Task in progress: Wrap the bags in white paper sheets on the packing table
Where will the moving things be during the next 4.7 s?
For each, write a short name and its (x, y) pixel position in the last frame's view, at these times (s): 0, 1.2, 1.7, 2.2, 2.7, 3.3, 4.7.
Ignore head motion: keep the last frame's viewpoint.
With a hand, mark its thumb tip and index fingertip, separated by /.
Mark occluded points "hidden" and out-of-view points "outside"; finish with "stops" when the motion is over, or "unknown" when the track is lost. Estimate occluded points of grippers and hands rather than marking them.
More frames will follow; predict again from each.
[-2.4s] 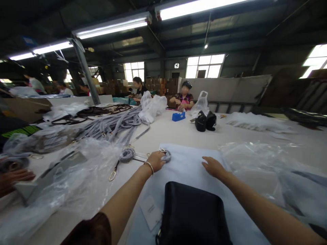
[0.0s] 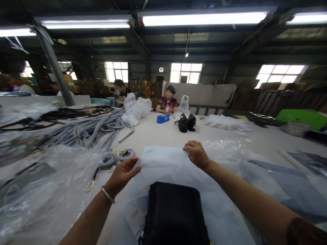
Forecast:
white paper sheet: (166, 167) outside outside outside (165, 224) (172, 204) (187, 218)
coiled gray strap: (126, 156) (126, 156) (126, 156) (126, 156) (126, 156) (129, 145) hidden
left hand: (140, 169)/(140, 161) outside outside/(187, 221) outside/(166, 212) (130, 210)/(132, 194) (133, 151)/(132, 151) (169, 204)/(168, 202)
right hand: (191, 152)/(183, 151) outside outside (166, 233)/(162, 206) (151, 241)/(149, 211) (151, 243)/(150, 208) (153, 240)/(150, 205)

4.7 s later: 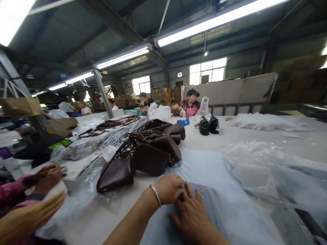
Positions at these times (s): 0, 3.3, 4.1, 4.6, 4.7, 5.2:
white paper sheet: (202, 208) (202, 203) (199, 230) outside outside (197, 226)
left hand: (184, 192)/(184, 191) (182, 203)/(181, 187) (196, 230)/(191, 200) (201, 233)/(192, 201) (203, 242)/(190, 203) (197, 244)/(187, 203)

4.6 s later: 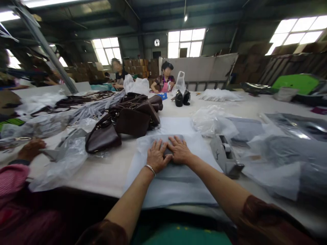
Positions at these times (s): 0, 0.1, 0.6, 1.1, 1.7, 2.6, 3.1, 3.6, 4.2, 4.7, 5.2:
white paper sheet: (171, 167) (169, 168) (169, 155) (166, 160) (171, 162) (177, 164) (177, 165) (177, 163) (176, 163) (175, 161) (176, 159)
left hand: (171, 155)/(166, 143) (172, 159)/(165, 144) (168, 162)/(163, 145) (171, 162)/(163, 146) stops
right hand: (167, 156)/(165, 143) (168, 157)/(169, 143) (180, 160)/(182, 148) (169, 158)/(169, 145) (192, 169)/(190, 158) (181, 201)/(181, 199) (180, 201)/(180, 202) (180, 193)/(179, 194) (180, 200)/(179, 199) (180, 186)/(179, 187) (177, 176)/(176, 178)

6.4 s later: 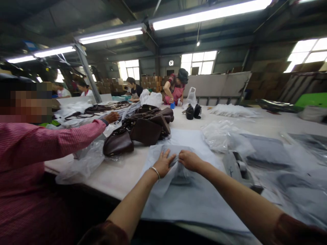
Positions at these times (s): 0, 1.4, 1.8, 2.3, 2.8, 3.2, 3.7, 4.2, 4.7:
white paper sheet: (176, 170) (168, 164) (178, 166) (186, 170) (186, 170) (186, 166) stops
left hand: (174, 167)/(175, 156) (145, 157)/(143, 162) (175, 167)/(177, 162) (178, 169)/(180, 159) (177, 169)/(178, 157) stops
right hand: (179, 161)/(180, 163) (182, 161)/(183, 163) (182, 160)/(183, 163) (211, 165)/(207, 158) (217, 165)/(218, 168) (217, 164)/(217, 167) (204, 152)/(211, 147) (211, 149)/(211, 152) (211, 144)/(211, 145)

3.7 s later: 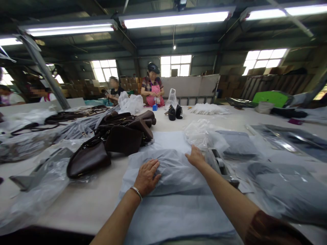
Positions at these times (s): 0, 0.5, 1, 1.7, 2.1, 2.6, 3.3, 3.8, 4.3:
white paper sheet: (169, 172) (167, 172) (169, 173) (162, 174) (161, 173) (159, 171) (162, 170) stops
left hand: (160, 175)/(160, 163) (160, 176)/(160, 163) (161, 175)/(162, 163) (158, 174)/(154, 171) (157, 170)/(154, 166) (152, 165)/(148, 167) (161, 176)/(165, 169) stops
right hand: (187, 154)/(193, 147) (193, 150)/(194, 152) (192, 144)/(193, 146) (163, 179)/(159, 168) (164, 170)/(165, 172) (162, 166)/(163, 169) (171, 167)/(167, 163) (179, 157)/(177, 156) (166, 165)/(167, 155)

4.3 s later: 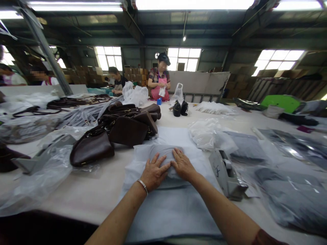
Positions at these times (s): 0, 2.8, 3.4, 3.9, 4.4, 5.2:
piece of clear tape: hidden (227, 196) (173, 159) (169, 157) (170, 156) hidden
right hand: (171, 161)/(172, 151) (216, 192)/(220, 201) (177, 162)/(177, 163) (171, 160)/(172, 158) (176, 159)/(174, 154) (178, 152)/(175, 148)

